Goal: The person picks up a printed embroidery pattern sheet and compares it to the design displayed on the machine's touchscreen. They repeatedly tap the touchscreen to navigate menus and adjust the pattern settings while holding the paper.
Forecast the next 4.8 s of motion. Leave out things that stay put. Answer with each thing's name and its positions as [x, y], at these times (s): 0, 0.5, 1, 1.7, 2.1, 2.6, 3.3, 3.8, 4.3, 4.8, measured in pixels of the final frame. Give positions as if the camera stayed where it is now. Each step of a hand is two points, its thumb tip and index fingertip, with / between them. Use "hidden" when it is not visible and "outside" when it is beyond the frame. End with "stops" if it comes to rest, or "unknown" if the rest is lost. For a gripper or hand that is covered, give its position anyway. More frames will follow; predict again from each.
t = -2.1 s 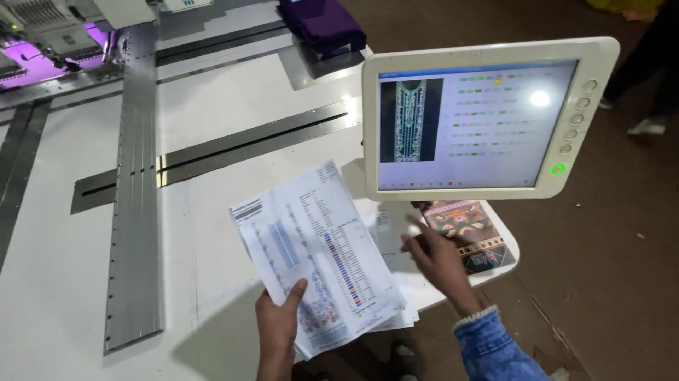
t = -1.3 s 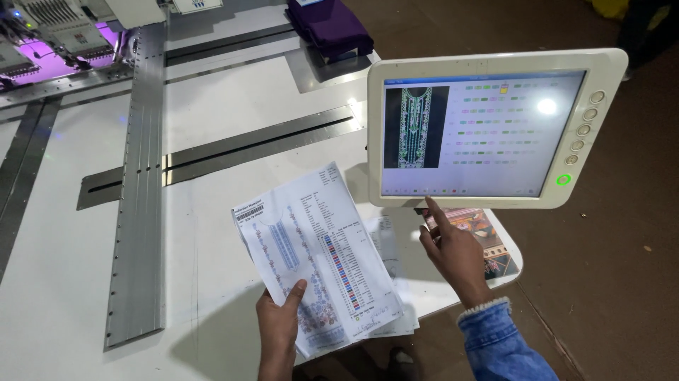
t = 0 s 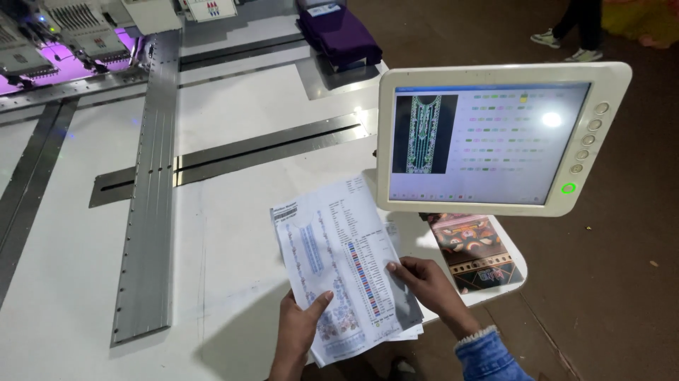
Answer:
printed embroidery pattern sheet: [345, 268] [334, 263] [329, 259] [326, 259] [335, 260] [339, 259] [345, 258] [326, 252] [328, 250] [337, 253]
left hand: [330, 292]/[322, 279] [323, 288]/[312, 280] [321, 286]/[310, 276] [317, 287]/[305, 280] [323, 288]/[314, 277] [332, 296]/[326, 283] [335, 297]/[328, 282] [319, 292]/[310, 282] [322, 289]/[313, 280] [327, 289]/[318, 280]
right hand: [390, 266]/[383, 276] [444, 232]/[454, 200] [434, 240]/[444, 205] [418, 234]/[426, 196] [380, 267]/[393, 285] [390, 263]/[387, 278] [392, 265]/[389, 281] [447, 232]/[459, 198] [437, 239]/[455, 206] [383, 264]/[384, 279]

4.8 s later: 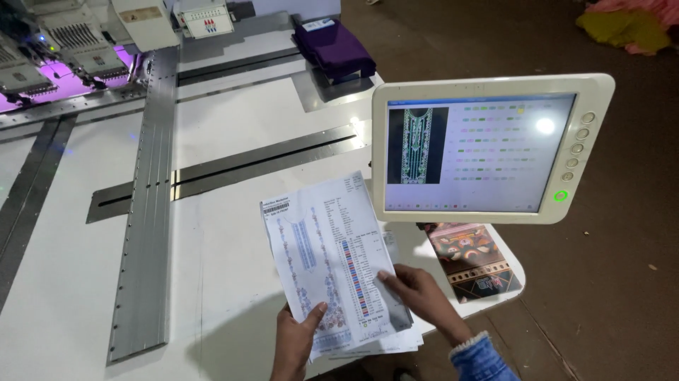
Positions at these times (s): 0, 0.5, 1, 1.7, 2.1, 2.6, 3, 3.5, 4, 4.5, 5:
printed embroidery pattern sheet: [334, 265] [344, 264] [343, 256] [324, 256] [329, 258] [345, 256] [342, 252] [336, 248] [340, 249] stops
left hand: [324, 302]/[316, 293] [341, 307]/[331, 298] [335, 296]/[325, 291] [320, 297]/[307, 291] [323, 298]/[310, 292] [340, 300]/[331, 291] [336, 302]/[326, 297] [333, 298]/[320, 293] [334, 300]/[322, 294] [344, 305]/[334, 293] [344, 305]/[335, 293]
right hand: [380, 275]/[382, 291] [391, 272]/[394, 287] [409, 260]/[400, 257] [396, 246]/[394, 207] [394, 245]/[387, 246] [397, 267]/[392, 272] [400, 262]/[392, 260] [447, 239]/[457, 205] [397, 263]/[382, 270] [389, 271]/[388, 284] [391, 272]/[385, 282]

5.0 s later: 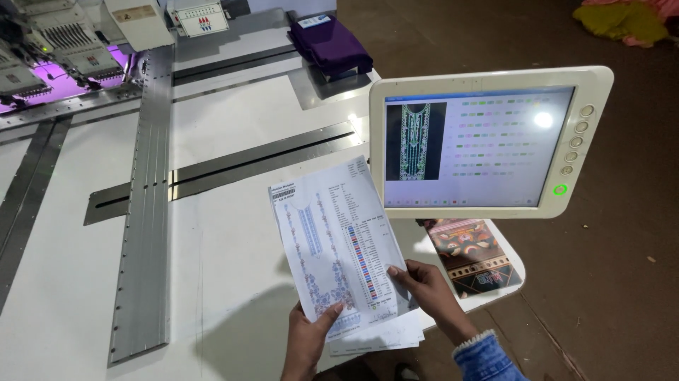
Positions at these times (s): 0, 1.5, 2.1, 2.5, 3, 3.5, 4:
printed embroidery pattern sheet: [342, 247] [337, 244] [322, 244] [322, 244] [331, 244] [329, 247] [317, 244]
left hand: [343, 303]/[334, 291] [336, 300]/[326, 289] [324, 299]/[314, 291] [324, 299]/[314, 290] [334, 300]/[325, 290] [331, 303]/[322, 292] [323, 301]/[313, 292]
right hand: [390, 269]/[384, 279] [386, 271]/[383, 284] [395, 247]/[400, 211] [393, 255]/[390, 247] [383, 273]/[378, 285] [389, 269]/[382, 269] [432, 236]/[442, 203]

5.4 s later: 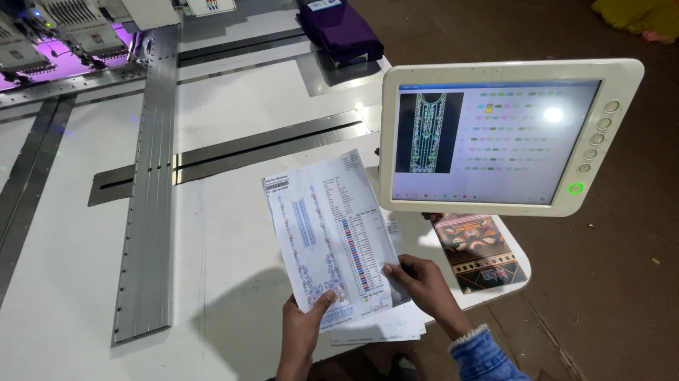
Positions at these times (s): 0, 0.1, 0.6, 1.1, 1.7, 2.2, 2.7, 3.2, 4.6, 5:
right hand: [385, 267]/[389, 280] [385, 268]/[387, 280] [390, 252]/[395, 220] [403, 238]/[402, 206] [400, 268]/[398, 269] [457, 232]/[465, 198] [441, 244]/[464, 203] [391, 262]/[383, 271] [396, 231]/[400, 194] [394, 241]/[390, 257]

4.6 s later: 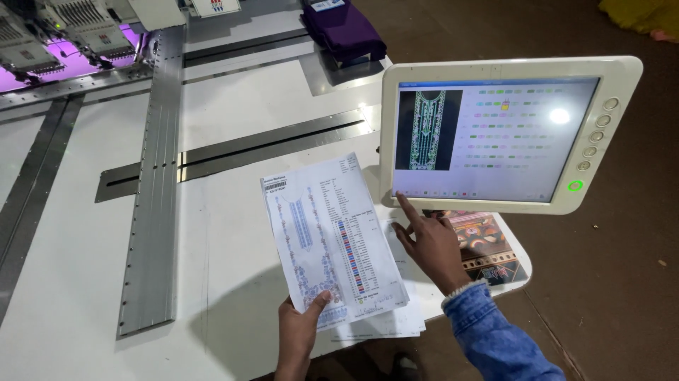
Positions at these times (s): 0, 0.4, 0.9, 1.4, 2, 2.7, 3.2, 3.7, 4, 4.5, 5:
printed embroidery pattern sheet: [334, 240] [335, 241] [343, 239] [342, 237] [340, 232] [342, 236] [348, 233] [337, 228] [338, 227] [345, 231] [345, 231]
left hand: [329, 291]/[322, 283] [328, 291]/[321, 283] [337, 290]/[329, 282] [341, 294]/[337, 283] [336, 291]/[329, 281] [348, 298]/[342, 285] [344, 296]/[340, 285] [338, 292]/[333, 281] [339, 292]/[333, 281] [341, 295]/[339, 283] [343, 297]/[339, 284]
right hand: [396, 229]/[400, 191] [393, 238]/[390, 254] [394, 260]/[388, 267] [410, 252]/[405, 246] [447, 226]/[458, 193] [395, 267]/[391, 274] [402, 262]/[395, 265] [459, 229]/[467, 193] [449, 232]/[464, 193] [393, 265]/[393, 273] [394, 263]/[393, 275]

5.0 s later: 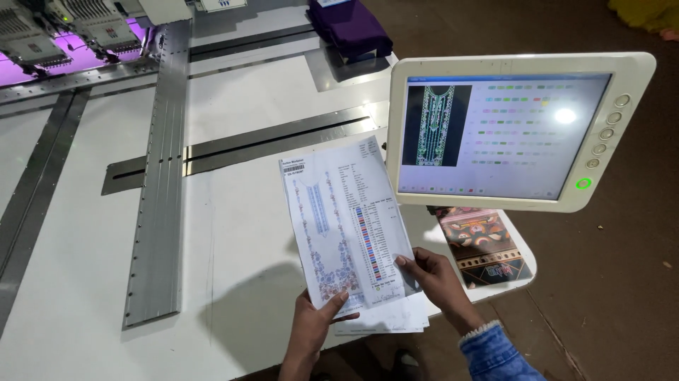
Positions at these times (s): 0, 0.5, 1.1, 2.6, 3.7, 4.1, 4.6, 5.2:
printed embroidery pattern sheet: [350, 225] [354, 222] [337, 218] [341, 220] [341, 215] stops
left hand: [348, 291]/[344, 278] [349, 287]/[346, 274] [337, 280]/[334, 270] [343, 284]/[340, 273] [342, 277]/[339, 268] [335, 278]/[329, 267] stops
right hand: [399, 258]/[398, 270] [400, 257]/[397, 265] [413, 235]/[417, 205] [397, 248]/[391, 252] [397, 244]/[391, 247] [429, 227]/[434, 200] [456, 221]/[471, 192] [393, 247]/[391, 257]

